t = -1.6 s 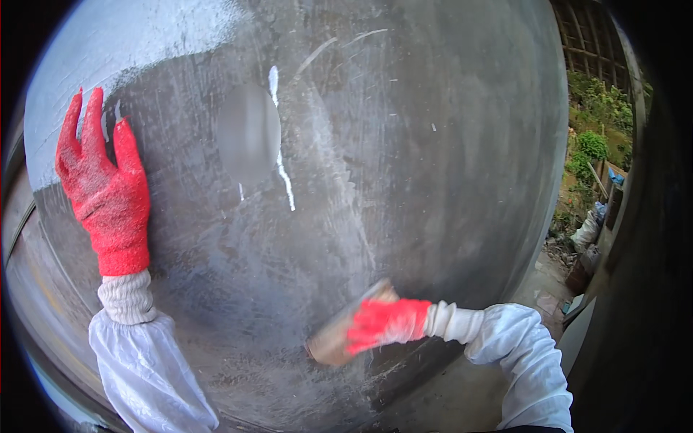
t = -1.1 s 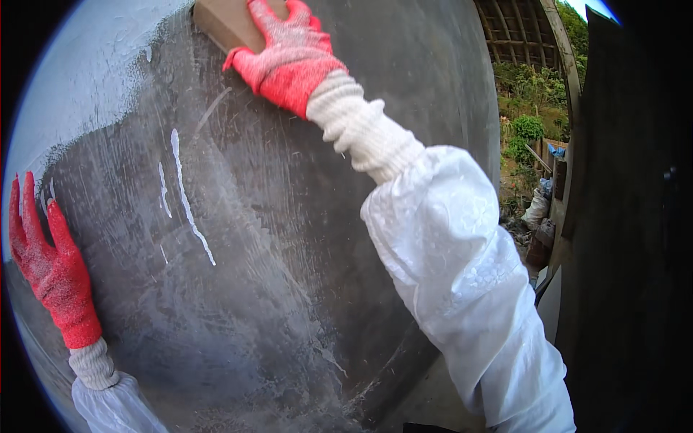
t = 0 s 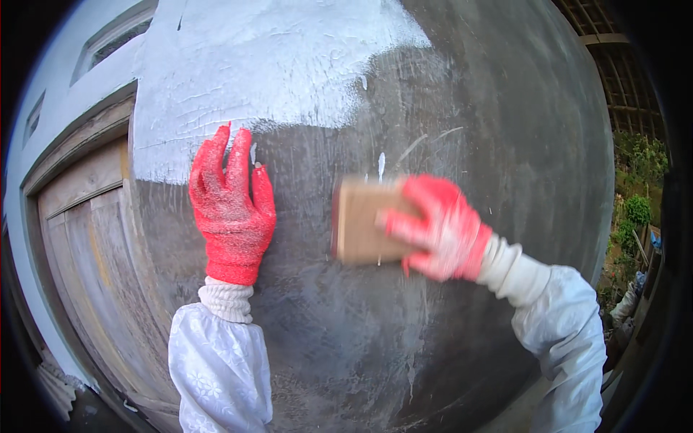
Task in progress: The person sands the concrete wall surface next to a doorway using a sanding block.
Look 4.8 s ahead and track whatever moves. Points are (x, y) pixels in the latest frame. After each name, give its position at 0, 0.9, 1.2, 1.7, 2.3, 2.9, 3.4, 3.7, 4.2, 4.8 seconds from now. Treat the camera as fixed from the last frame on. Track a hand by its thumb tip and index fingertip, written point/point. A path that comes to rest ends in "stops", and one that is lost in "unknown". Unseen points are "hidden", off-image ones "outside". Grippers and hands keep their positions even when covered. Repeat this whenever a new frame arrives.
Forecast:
wooden sanding block: (381, 221) (380, 107) (325, 373) (297, 334) (269, 352) (238, 357) (173, 251) (179, 289) (237, 386) (259, 413)
left hand: (249, 168)/(241, 130) (171, 229)/(144, 208) (172, 228)/(146, 208) (170, 234)/(145, 213) (145, 301)/(116, 279) (155, 372)/(122, 346) (165, 389)/(130, 363) (161, 400)/(124, 372) (151, 416)/(119, 388) (146, 426)/(116, 399)
right hand: (410, 249)/(389, 213) (392, 160)/(389, 101) (349, 374)/(316, 377) (331, 346)/(289, 337) (302, 357)/(256, 351) (262, 357)/(221, 345) (206, 293)/(166, 257) (213, 308)/(166, 281) (253, 391)/(221, 385) (272, 415)/(238, 408)

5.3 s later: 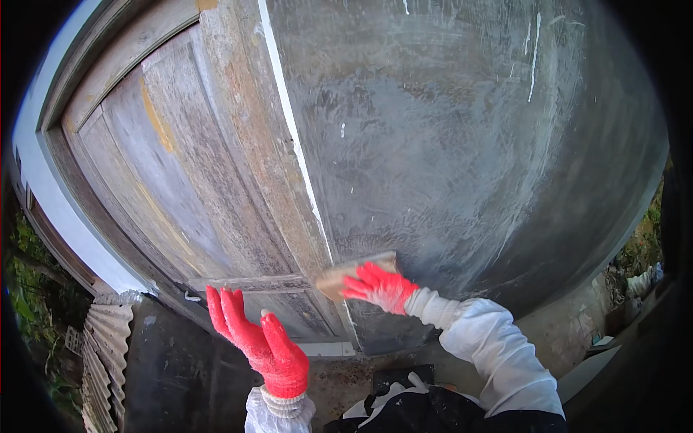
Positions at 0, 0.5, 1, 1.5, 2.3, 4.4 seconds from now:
wooden sanding block: (357, 276) (370, 237) (523, 163) (548, 183) (492, 234) (554, 105)
left hand: (262, 317)/(220, 290) (287, 309)/(248, 279) (298, 290)/(265, 264) (360, 252)/(334, 221) (383, 207)/(377, 179) unknown
right hand: (369, 285)/(339, 280) (375, 260)/(349, 240) (495, 168)/(540, 153) (526, 185)/(563, 181) (469, 250)/(501, 227) (528, 114)/(572, 92)

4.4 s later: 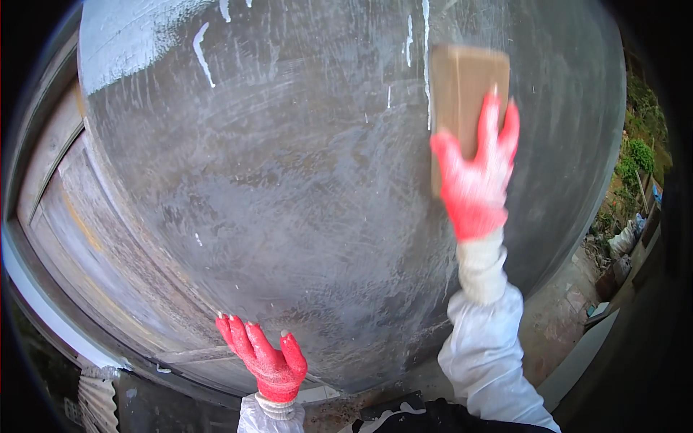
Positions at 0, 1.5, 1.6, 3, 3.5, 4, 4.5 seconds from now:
wooden sanding block: (469, 117) (345, 283) (336, 261) (270, 242) (220, 255) (176, 256) (163, 259)
right hand: (434, 138)/(492, 91) (327, 310)/(341, 283) (318, 292)/(333, 258) (410, 283)/(399, 262) (433, 228)/(422, 197) (426, 151)/(418, 113) (410, 148)/(404, 111)

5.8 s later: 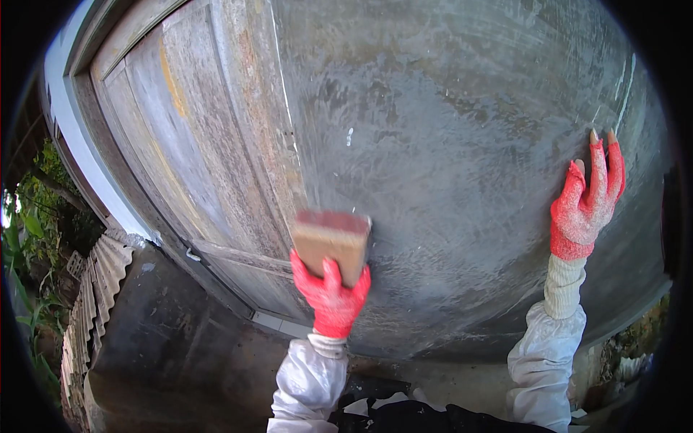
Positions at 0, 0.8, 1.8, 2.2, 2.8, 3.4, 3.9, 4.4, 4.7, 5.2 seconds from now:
wooden sanding block: (331, 249) (332, 268) (343, 257) (350, 237) (369, 237) (414, 288) (461, 255) (534, 214) (460, 310) (467, 316)
left hand: (362, 266)/(330, 259) (361, 278)/(322, 269) (371, 288)/(336, 261) (355, 277)/(351, 249) (305, 273)/(269, 242) (339, 244)/(307, 212) (367, 213)/(321, 180) (369, 210)/(321, 176) unknown
right hand: (582, 160)/(593, 128) (456, 316)/(464, 298) (344, 332)/(364, 305) (346, 275)/(373, 264) (345, 274)/(381, 256) (386, 298)/(419, 289) (419, 274)/(471, 269) (480, 236)/(545, 225) (429, 308)/(470, 309) (439, 311)/(479, 314)

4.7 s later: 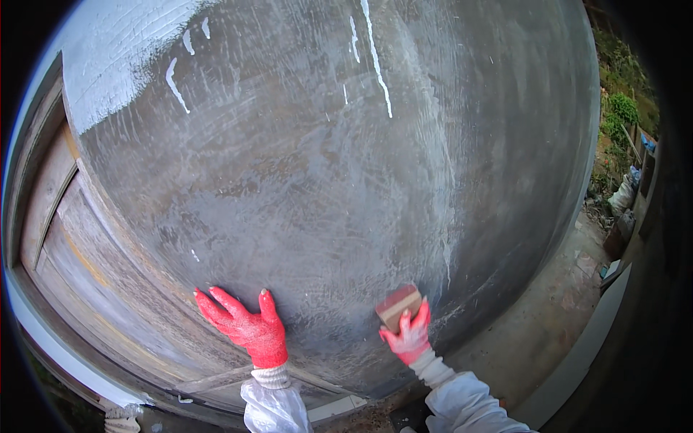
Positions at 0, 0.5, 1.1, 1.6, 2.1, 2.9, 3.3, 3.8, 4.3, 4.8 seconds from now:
wooden sanding block: (401, 310) (411, 309) (434, 299) (444, 222) (447, 199) (445, 237) (447, 229) (432, 253) (432, 308) (430, 305)
right hand: (378, 326)/(404, 304) (389, 322)/(417, 301) (412, 305)/(447, 283) (415, 243)/(455, 206) (421, 213)/(463, 171) (417, 266)/(454, 234) (418, 263)/(448, 227) (416, 286)/(435, 255) (413, 324)/(437, 302) (416, 323)/(434, 305)

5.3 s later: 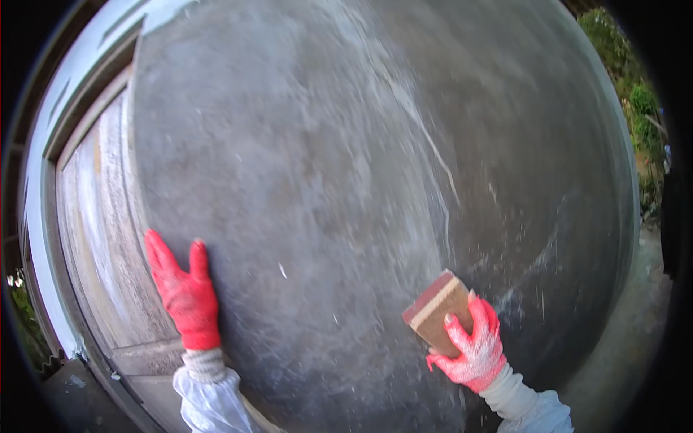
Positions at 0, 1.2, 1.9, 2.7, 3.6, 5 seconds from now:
wooden sanding block: (444, 315) (382, 183) (338, 71) (401, 259) (351, 51) (317, 107)
left hand: (195, 248)/(151, 234) (203, 270)/(146, 246) (184, 312)/(154, 306) (198, 317)/(167, 305) (215, 305)/(177, 301) (200, 313)/(170, 300)
right hand: (430, 355)/(441, 312) (378, 242)/(383, 175) (368, 129)/(333, 72) (426, 268)/(382, 270) (369, 95)/(349, 44) (355, 155)/(313, 100)

